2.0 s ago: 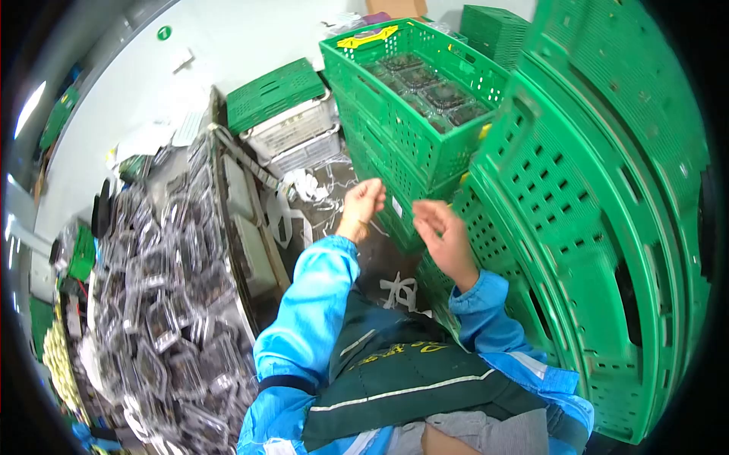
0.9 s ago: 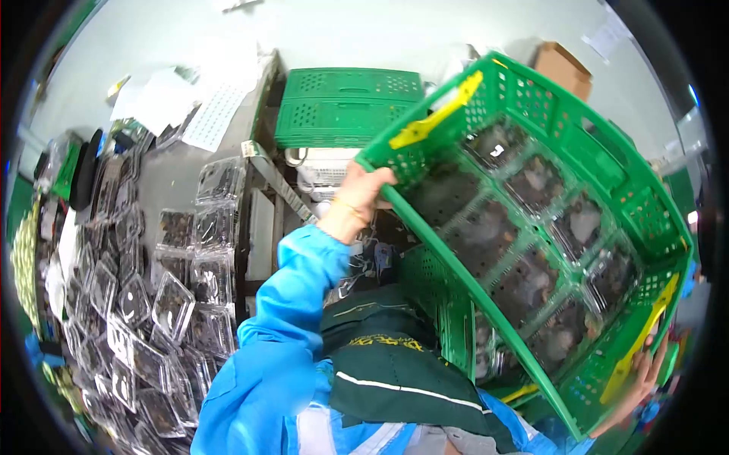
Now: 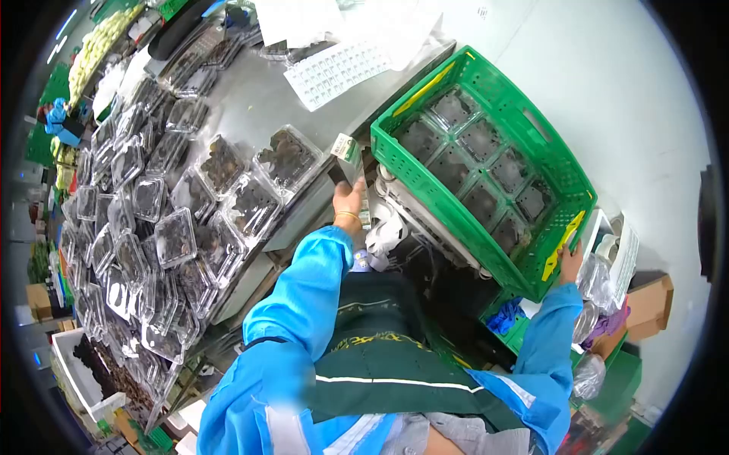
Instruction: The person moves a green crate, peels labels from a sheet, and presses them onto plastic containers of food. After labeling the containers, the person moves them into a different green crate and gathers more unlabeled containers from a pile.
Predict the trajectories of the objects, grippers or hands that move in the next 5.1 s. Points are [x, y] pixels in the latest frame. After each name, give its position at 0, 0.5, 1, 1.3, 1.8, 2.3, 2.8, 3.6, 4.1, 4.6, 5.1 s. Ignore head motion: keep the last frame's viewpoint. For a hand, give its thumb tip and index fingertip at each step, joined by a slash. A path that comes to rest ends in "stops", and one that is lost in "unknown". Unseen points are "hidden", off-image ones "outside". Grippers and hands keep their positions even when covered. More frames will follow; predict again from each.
long label backing strip: [351, 165] [373, 187] [358, 215] [389, 276] [381, 241] [366, 237] [405, 269] [380, 237] [398, 266] [380, 247] [391, 268]
green and white product label: hidden hidden [449, 159] [415, 142] stops
green and white product label: hidden hidden hidden hidden hidden [438, 211] [448, 174] stops
left hand: [363, 178]/[349, 180] [383, 189]/[383, 185] [347, 192]/[362, 189] [386, 251]/[427, 234] [395, 209]/[405, 203] [381, 211]/[391, 207] [461, 270]/[466, 261] [399, 202]/[409, 200] [465, 257]/[463, 250] [415, 206]/[423, 206] [426, 223]/[459, 240]
right hand: [564, 245]/[574, 238] [432, 198]/[436, 166] [462, 156]/[458, 153] [410, 137]/[409, 131] [436, 219]/[415, 199] [462, 199]/[460, 193] [447, 158]/[447, 141] [450, 212]/[447, 206] [446, 101]/[448, 91] [448, 218]/[439, 207] [487, 126]/[486, 126]

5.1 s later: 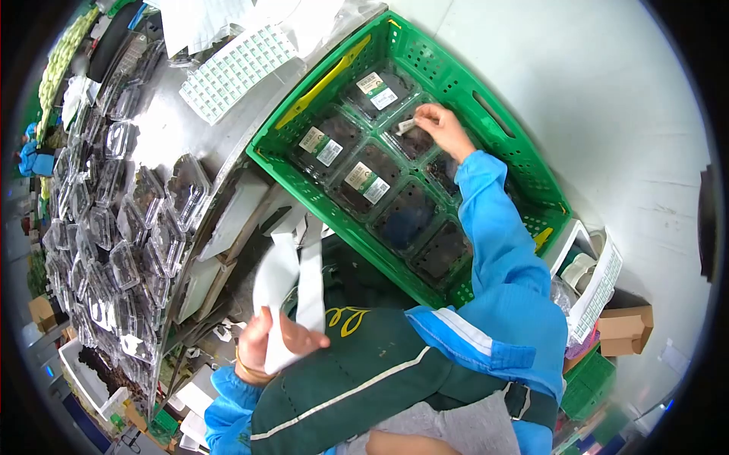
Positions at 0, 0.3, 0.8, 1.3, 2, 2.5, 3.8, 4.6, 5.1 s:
long label backing strip: [285, 301] [297, 296] [301, 264] [287, 261] [302, 281] [302, 288] [316, 296] [328, 321] [315, 298]
green and white product label: hidden hidden hidden [395, 235] [459, 166] stops
left hand: [253, 306]/[284, 331] [308, 342]/[318, 331] [293, 256]/[311, 249] [243, 248]/[264, 240] [287, 274]/[302, 269] [290, 277]/[306, 272] [307, 285]/[325, 279] [314, 367]/[337, 333] [304, 284]/[321, 281]
right hand: [416, 119]/[415, 119] [413, 117]/[414, 111] [335, 282]/[322, 271] [413, 222]/[411, 215] [337, 303]/[328, 287] [328, 309]/[325, 304] [345, 315]/[338, 304] [486, 199]/[490, 187] [348, 323]/[337, 303]

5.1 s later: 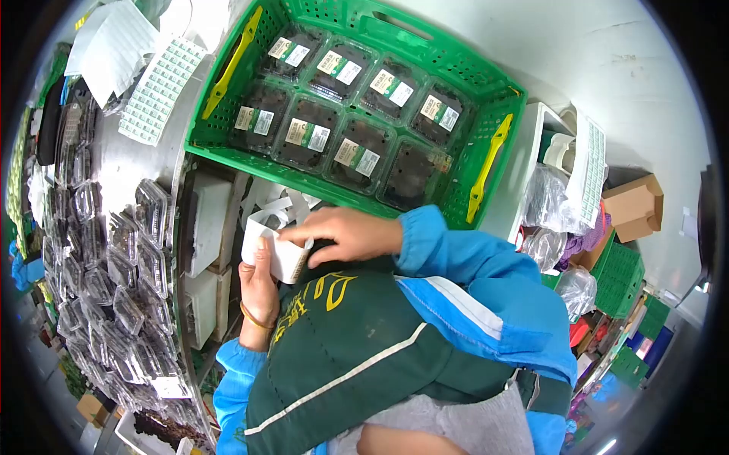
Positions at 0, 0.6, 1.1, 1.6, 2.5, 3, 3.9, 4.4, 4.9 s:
long label backing strip: [275, 251] [237, 286] [259, 282] [287, 344] [308, 416] [293, 418] [301, 417] [307, 424] [312, 426]
left hand: [261, 241]/[280, 235] [197, 278]/[219, 290] [247, 278]/[264, 273] [282, 325]/[300, 321] [303, 428]/[304, 424] [288, 411]/[298, 407] [298, 419]/[304, 414] [294, 414]/[302, 406] [308, 424]/[315, 418]
right hand: [315, 266]/[295, 248] [399, 171]/[397, 165] [344, 216]/[341, 195] [294, 373]/[293, 372] [411, 341]/[423, 337] [303, 431]/[301, 430] [324, 433]/[325, 427] [325, 439]/[325, 437] [319, 433]/[319, 433]

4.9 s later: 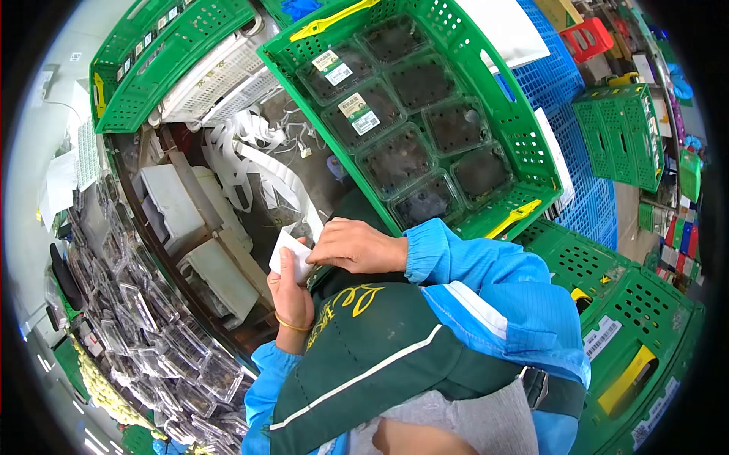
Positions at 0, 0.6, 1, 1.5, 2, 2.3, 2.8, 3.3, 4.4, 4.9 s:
long label backing strip: [293, 254] [305, 297] [304, 268] [301, 257] [306, 278] [311, 257] [302, 238] [278, 250] [284, 234] [313, 252]
green and white product label: hidden hidden hidden hidden hidden hidden hidden [391, 55] [389, 37] [389, 37]
green and white product label: hidden hidden hidden hidden hidden hidden hidden hidden [355, 192] [456, 126]
left hand: [282, 252]/[300, 241] [278, 296]/[318, 291] [297, 267]/[314, 260] [294, 252]/[311, 244] [273, 279]/[320, 288] [311, 275]/[323, 269] [293, 241]/[310, 234] [260, 274]/[284, 257] [243, 243]/[254, 229] [333, 296]/[343, 291]
right hand: [324, 266]/[315, 260] [390, 160]/[394, 148] [343, 280]/[324, 267] [334, 275]/[324, 268] [419, 74]/[421, 65] [398, 83]/[403, 64] [335, 249]/[334, 245] [390, 38]/[392, 33] [384, 176]/[379, 174] [452, 120]/[460, 105]

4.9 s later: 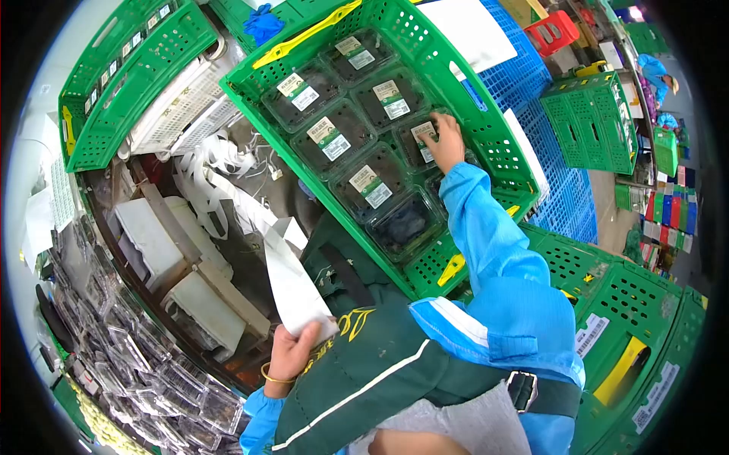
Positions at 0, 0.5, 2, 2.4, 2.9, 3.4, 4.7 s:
long label backing strip: [296, 290] [288, 286] [292, 291] [290, 293] [274, 326] [245, 297] [92, 189]
green and white product label: hidden hidden hidden hidden [403, 240] [400, 265] hidden
left hand: [322, 332]/[330, 324] [276, 283]/[294, 272] [285, 289]/[301, 279] [279, 286]/[296, 276] [246, 331]/[287, 333] [258, 313]/[269, 303] [82, 199]/[84, 198]
right hand: [423, 136]/[430, 120] [324, 298]/[310, 296] [326, 302]/[304, 291] [324, 304]/[312, 301] [401, 225]/[402, 214] [308, 296]/[286, 275] [60, 187]/[54, 185]

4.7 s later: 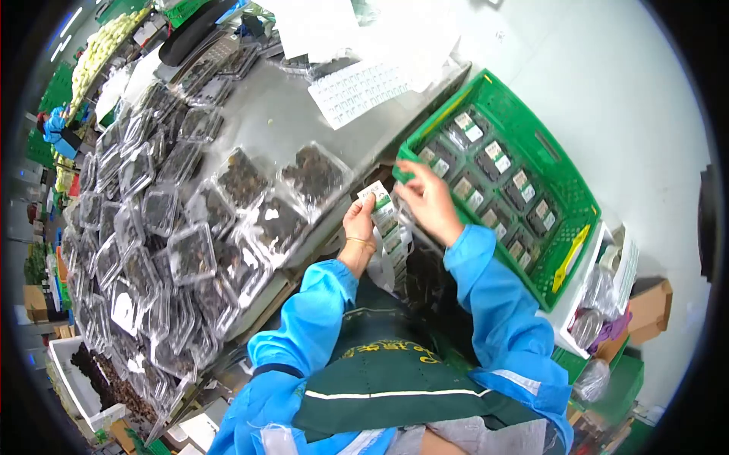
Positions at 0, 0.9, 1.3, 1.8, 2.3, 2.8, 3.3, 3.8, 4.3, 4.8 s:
long label backing strip: [384, 216] [381, 186] stops
sheet of small green stickers: [359, 91] [438, 90] [528, 210] [514, 276] [470, 295] [463, 287] [459, 274] [447, 270] [440, 278] [452, 291]
left hand: [371, 197]/[372, 197] [369, 136]/[334, 123] [488, 174]/[484, 144] [484, 253]/[487, 227] [458, 265]/[455, 257] [443, 240]/[442, 243] [450, 226]/[449, 229] [425, 218]/[425, 223] [420, 221]/[421, 224] [438, 227]/[438, 230]
right hand: [400, 189]/[401, 164] [483, 81]/[479, 76] [575, 235]/[578, 221] [563, 285]/[570, 267] [529, 279]/[532, 270] [489, 270]/[491, 266] [487, 237]/[501, 200] [478, 187]/[482, 167] [456, 148]/[465, 142] [497, 184]/[502, 178]

